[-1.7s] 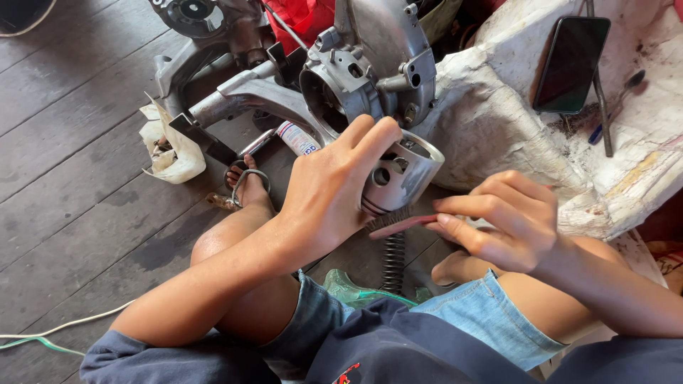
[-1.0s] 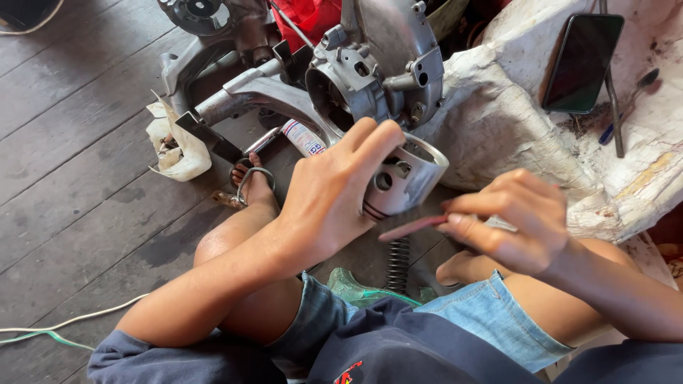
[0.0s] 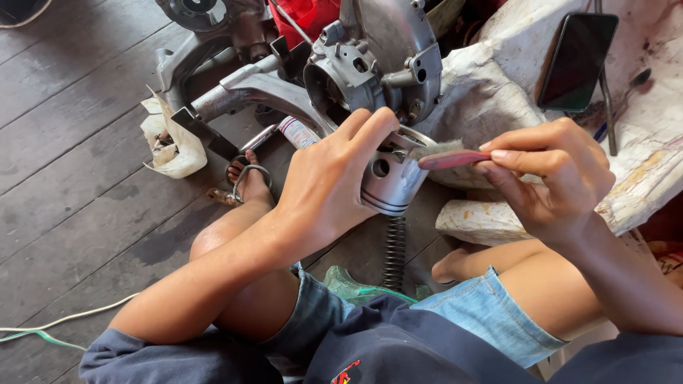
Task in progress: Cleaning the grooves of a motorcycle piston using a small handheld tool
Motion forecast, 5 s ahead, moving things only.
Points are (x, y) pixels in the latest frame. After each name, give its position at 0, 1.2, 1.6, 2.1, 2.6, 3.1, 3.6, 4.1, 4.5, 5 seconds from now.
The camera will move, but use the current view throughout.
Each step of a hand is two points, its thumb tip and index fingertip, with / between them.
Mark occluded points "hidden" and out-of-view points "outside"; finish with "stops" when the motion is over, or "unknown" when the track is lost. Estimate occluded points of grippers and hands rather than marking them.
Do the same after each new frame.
small red-handled wire brush: (473, 157) (461, 170) (456, 199) (435, 229) (472, 177) (453, 199) (429, 213) (465, 176) (451, 183) (425, 220)
left hand: (402, 174)/(388, 144) (404, 187)/(401, 155) (420, 199)/(392, 147) (438, 220)/(406, 151) (405, 183)/(400, 151) (429, 199)/(401, 153) (418, 194)/(398, 152) (411, 188)/(394, 152) (425, 189)/(393, 153) (437, 215)/(400, 152)
right hand: (473, 176)/(490, 170) (463, 186)/(485, 176) (465, 207)/(462, 228) (458, 219)/(459, 209) (472, 190)/(494, 193) (464, 208)/(473, 199) (438, 223)/(452, 206) (462, 194)/(474, 183) (461, 191)/(463, 183) (433, 226)/(451, 211)

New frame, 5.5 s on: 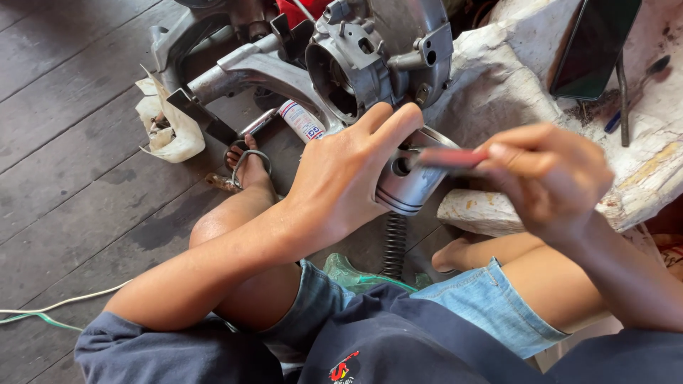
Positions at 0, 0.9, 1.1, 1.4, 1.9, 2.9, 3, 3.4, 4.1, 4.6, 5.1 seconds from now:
small red-handled wire brush: (471, 159) (445, 194) (470, 162) (458, 183) (491, 161) (447, 205) (486, 160) (489, 160) (457, 189) (497, 155) (480, 167)
left hand: (416, 172)/(410, 139) (397, 185)/(411, 137) (416, 175)/(412, 135) (411, 181)/(410, 140) (414, 168)/(407, 138) (448, 185)/(406, 139) (426, 174)/(405, 135) (431, 174)/(404, 138) (418, 192)/(407, 137) (415, 176)/(409, 140) (413, 177)/(405, 139)
right hand: (480, 167)/(490, 158) (449, 226)/(471, 187) (478, 172)/(493, 161) (462, 187)/(482, 173) (491, 171)/(514, 161) (467, 207)/(477, 190) (494, 168)/(506, 162) (490, 175)/(504, 166) (464, 208)/(478, 180) (496, 170)/(511, 156) (484, 180)/(497, 163)

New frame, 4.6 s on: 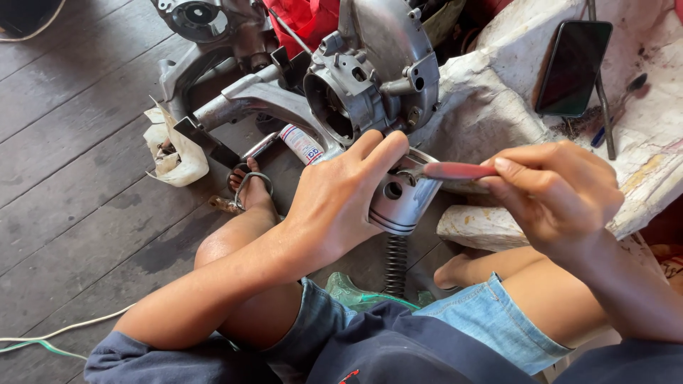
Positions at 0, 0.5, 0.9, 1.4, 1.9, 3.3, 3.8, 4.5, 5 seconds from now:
small red-handled wire brush: (478, 172) (463, 183) (458, 189) (468, 177) (459, 184) (489, 172) (489, 166) (448, 230) (469, 194)
left hand: (405, 192)/(397, 160) (402, 194)/(394, 159) (405, 198)/(392, 164) (397, 205)/(384, 174) (393, 204)/(383, 173) (425, 247)/(413, 154) (401, 235)/(410, 146) (409, 227)/(409, 146) (407, 235)/(410, 146)
right hand: (478, 186)/(491, 173) (468, 195)/(479, 179) (467, 198)/(479, 185) (479, 185)/(489, 174) (472, 192)/(481, 179) (493, 178)/(506, 173) (484, 176)/(507, 170) (462, 227)/(475, 209) (472, 203)/(492, 186)

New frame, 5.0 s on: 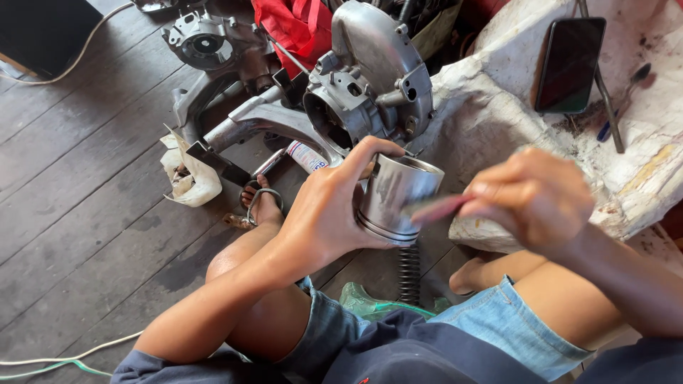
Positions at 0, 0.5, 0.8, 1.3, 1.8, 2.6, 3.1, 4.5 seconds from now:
silver metal piston: (398, 199) (399, 204) (399, 198) (394, 203) (398, 204) (397, 210) (413, 227) (399, 205)
small red-handled wire brush: (458, 202) (477, 190) (454, 213) (475, 186) (461, 208) (464, 213) (472, 192) (478, 192)
left hand: (402, 244)/(398, 160) (401, 248)/(403, 163) (414, 230)/(397, 157) (399, 233)/(394, 160) (397, 235)/(397, 159) (417, 245)/(398, 167) (408, 263)/(412, 180) (399, 247)/(400, 163)
right hand: (461, 210)/(479, 193) (479, 205)/(498, 193) (459, 221)/(478, 203) (473, 203)/(491, 186) (466, 217)/(476, 198) (471, 222)/(485, 207) (477, 199)/(495, 183) (481, 209)/(491, 189)

